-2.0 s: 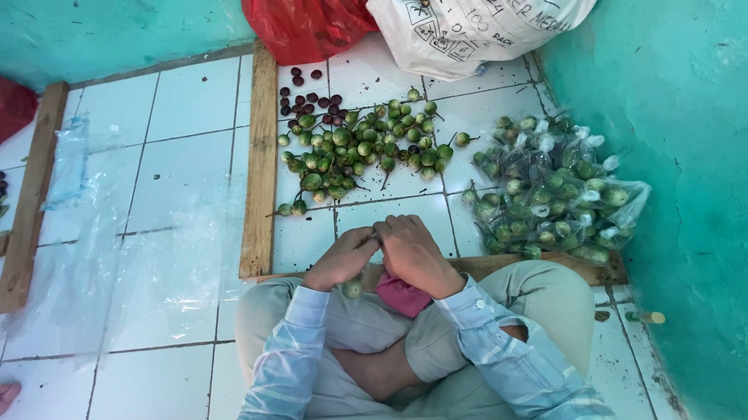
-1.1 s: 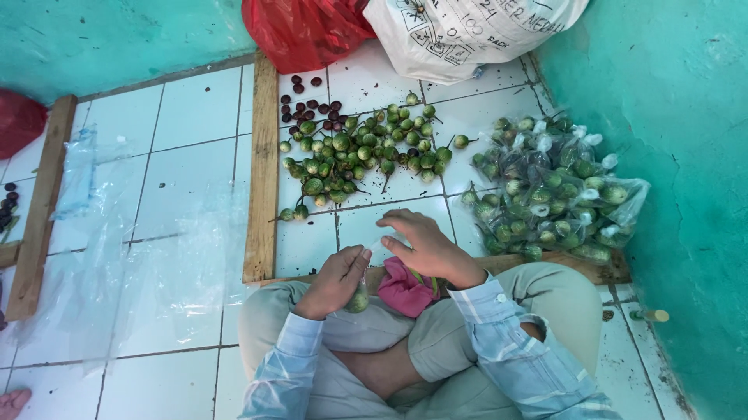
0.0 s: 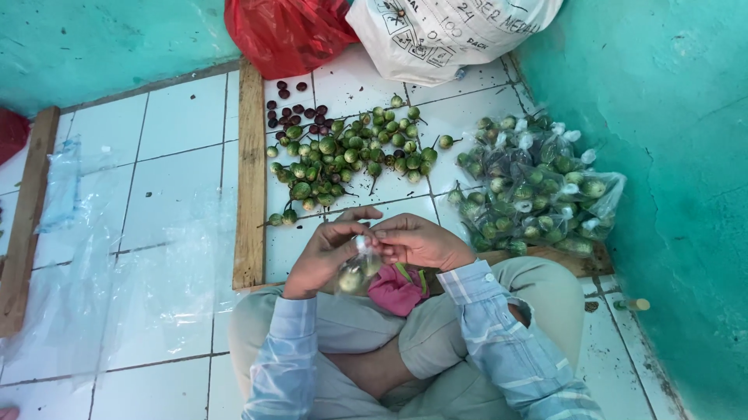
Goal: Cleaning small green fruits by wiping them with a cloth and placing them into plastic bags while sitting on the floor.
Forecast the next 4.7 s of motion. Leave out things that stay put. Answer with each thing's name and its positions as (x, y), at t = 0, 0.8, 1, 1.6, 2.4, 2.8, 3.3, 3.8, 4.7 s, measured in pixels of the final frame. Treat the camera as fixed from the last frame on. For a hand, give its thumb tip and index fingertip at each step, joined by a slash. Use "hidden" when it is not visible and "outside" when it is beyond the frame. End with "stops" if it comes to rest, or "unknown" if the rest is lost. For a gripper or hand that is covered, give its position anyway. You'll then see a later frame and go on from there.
small clear bag of green fruits: (356, 271) (362, 259) (360, 260) (364, 254) (360, 255) (363, 258) (370, 261) (378, 244) hidden
left hand: (368, 242)/(375, 244) (356, 247)/(358, 242) (362, 251)/(365, 247) (363, 245)/(363, 242) (359, 243)/(363, 239) (361, 239)/(367, 241) (370, 235)/(378, 233) (378, 255)/(375, 231) (468, 199)/(457, 181)
right hand: (378, 236)/(367, 238) (362, 259)/(355, 238) (363, 254)/(354, 237) (370, 245)/(367, 233) (364, 239)/(361, 235) (369, 245)/(370, 242) (379, 230)/(381, 232) (382, 255)/(393, 232) (420, 216)/(439, 208)

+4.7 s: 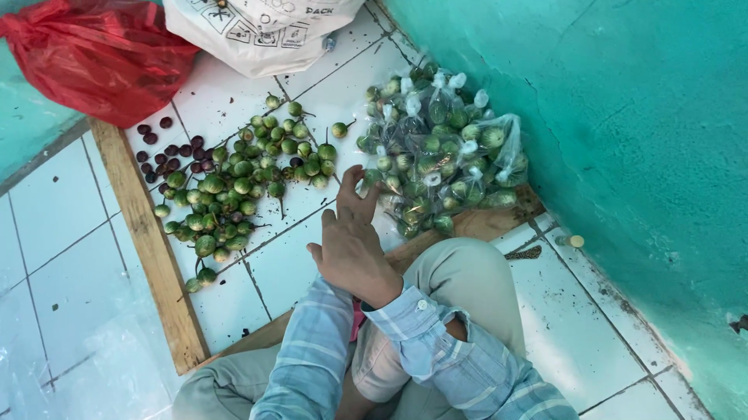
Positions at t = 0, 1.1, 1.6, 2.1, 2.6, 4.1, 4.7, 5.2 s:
pink cloth: (356, 317) (349, 309) (323, 318) (305, 400) (293, 401) (278, 234) (269, 252) (293, 248)
small round green fruit: hidden hidden hidden hidden hidden (266, 219) (264, 253) (275, 256)
left hand: (378, 180)/(360, 164) (356, 310)/(315, 294) (332, 326)/(303, 296) outside/(255, 379) (276, 404)/(260, 372) (254, 221)/(260, 218) (246, 259)/(253, 251) (269, 245)/(279, 240)
right hand: (307, 245)/(330, 222) (320, 269)/(338, 248) (289, 330)/(330, 288) (292, 354)/(297, 350) (295, 340)/(305, 305) (260, 235)/(281, 212) (268, 221)/(270, 249) (275, 235)/(285, 249)

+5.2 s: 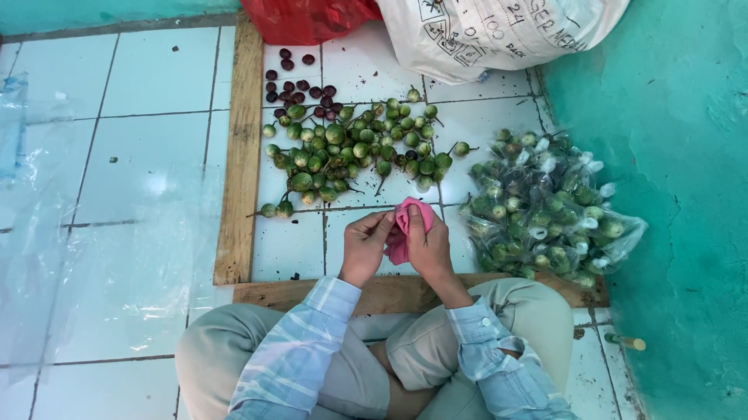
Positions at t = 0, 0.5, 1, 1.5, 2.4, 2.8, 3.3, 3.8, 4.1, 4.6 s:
pink cloth: (408, 226) (396, 218) (395, 216) (398, 217) (429, 203) (402, 219) (409, 219) (397, 221) (401, 217) (398, 223)
small round green fruit: (394, 225) (383, 226) (378, 227) (374, 228) (377, 213) (384, 223) (390, 218) (385, 223) (387, 218) (380, 222)
left hand: (391, 213)/(400, 214) (381, 212)/(380, 216) (375, 213)/(381, 210) (390, 235)/(371, 197) (376, 219)/(378, 200) (396, 231)/(397, 209) (391, 220)/(389, 204) (386, 215)/(388, 210) (379, 209)/(382, 207) (379, 212)/(387, 214)
right hand: (415, 209)/(408, 224) (385, 220)/(386, 215) (393, 216)/(388, 217) (392, 219)/(394, 197) (448, 196)/(442, 195) (403, 209)/(400, 224) (411, 210)/(406, 215) (399, 213)/(396, 222) (405, 209)/(400, 221) (391, 218)/(389, 221)

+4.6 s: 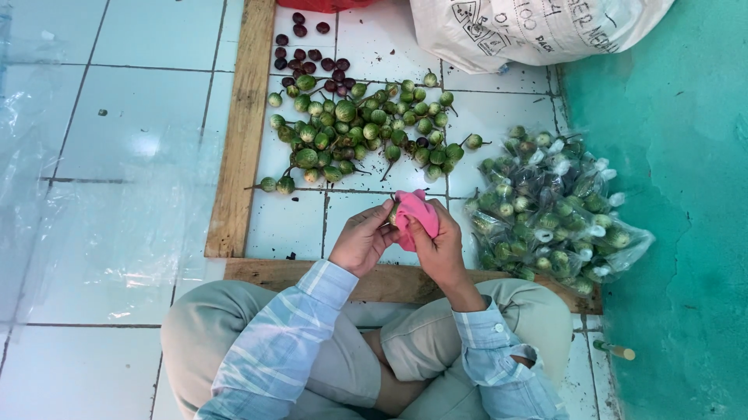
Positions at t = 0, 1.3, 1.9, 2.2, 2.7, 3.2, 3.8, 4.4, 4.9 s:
pink cloth: (415, 218) (420, 220) (426, 208) (434, 204) (425, 211) (433, 207) (427, 216) stops
small round green fruit: (394, 215) (402, 213) (409, 222) (413, 220) (410, 223) (411, 213) (408, 206) stops
left hand: (392, 203)/(399, 206) (415, 217)/(407, 198) (421, 228)/(413, 211) (421, 225)/(416, 208) (423, 232)/(419, 215) (419, 223)/(416, 200) (408, 209)/(411, 207) (398, 204)/(404, 206) (409, 211)/(407, 193)
right hand: (409, 213)/(405, 215) (417, 205)/(412, 214) (420, 207)/(439, 182) (431, 200)/(447, 180) (420, 212)/(424, 204) (450, 199)/(427, 215) (430, 206)/(423, 204) (424, 207)/(421, 209) (426, 204)/(416, 206)

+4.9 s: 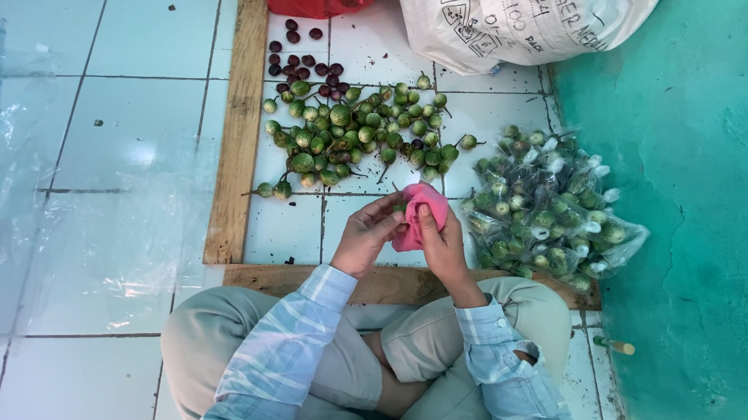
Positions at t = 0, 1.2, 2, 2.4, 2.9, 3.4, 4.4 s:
pink cloth: (422, 213) (435, 214) (426, 217) (424, 217) (418, 213) (433, 199) (433, 212)
small round green fruit: (400, 211) (371, 236) (369, 240) (369, 242) (369, 242) (369, 242) hidden
larger green fruit with long stem: (302, 162) (302, 162) (302, 162) (302, 162) (299, 165) (379, 178) (418, 216)
left hand: (404, 213)/(402, 194) (371, 237)/(363, 228) (378, 227)/(360, 222) (306, 174)/(294, 166) (293, 182)/(286, 176) (370, 195)/(370, 194) (400, 225)/(405, 229)
right hand: (420, 205)/(410, 207) (449, 193)/(436, 206) (437, 196)/(429, 210) (436, 195)/(429, 210) (426, 193)/(420, 209) (449, 193)/(436, 197) (421, 208)/(426, 199)

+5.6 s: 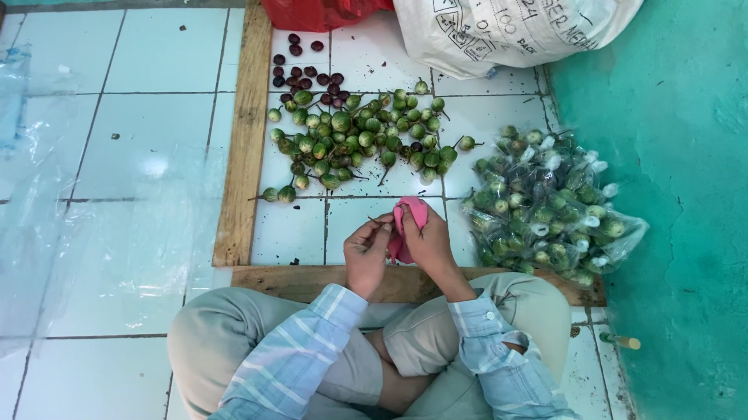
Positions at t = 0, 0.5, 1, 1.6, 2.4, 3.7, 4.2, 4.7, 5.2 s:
pink cloth: (408, 223) (404, 228) (413, 224) (399, 217) (432, 206) (411, 216) (387, 225) (395, 218) (405, 222)
larger green fruit with long stem: (396, 226) (387, 230) (394, 234) (391, 239) (396, 241) (381, 232) (376, 240) (384, 233) (391, 240)
left hand: (387, 224)/(392, 216) (382, 224)/(390, 216) (383, 219)/(393, 216) (386, 232)/(398, 226) (390, 238)/(407, 214) (370, 205)/(388, 210) (385, 216)/(390, 204) stops
right hand: (405, 208)/(404, 214) (391, 218)/(391, 220) (410, 208)/(409, 233) (389, 223)/(395, 199) (430, 203)/(444, 182) (403, 221)/(394, 211) (377, 236)/(381, 205) (393, 219)/(392, 202) (397, 215)/(401, 225)

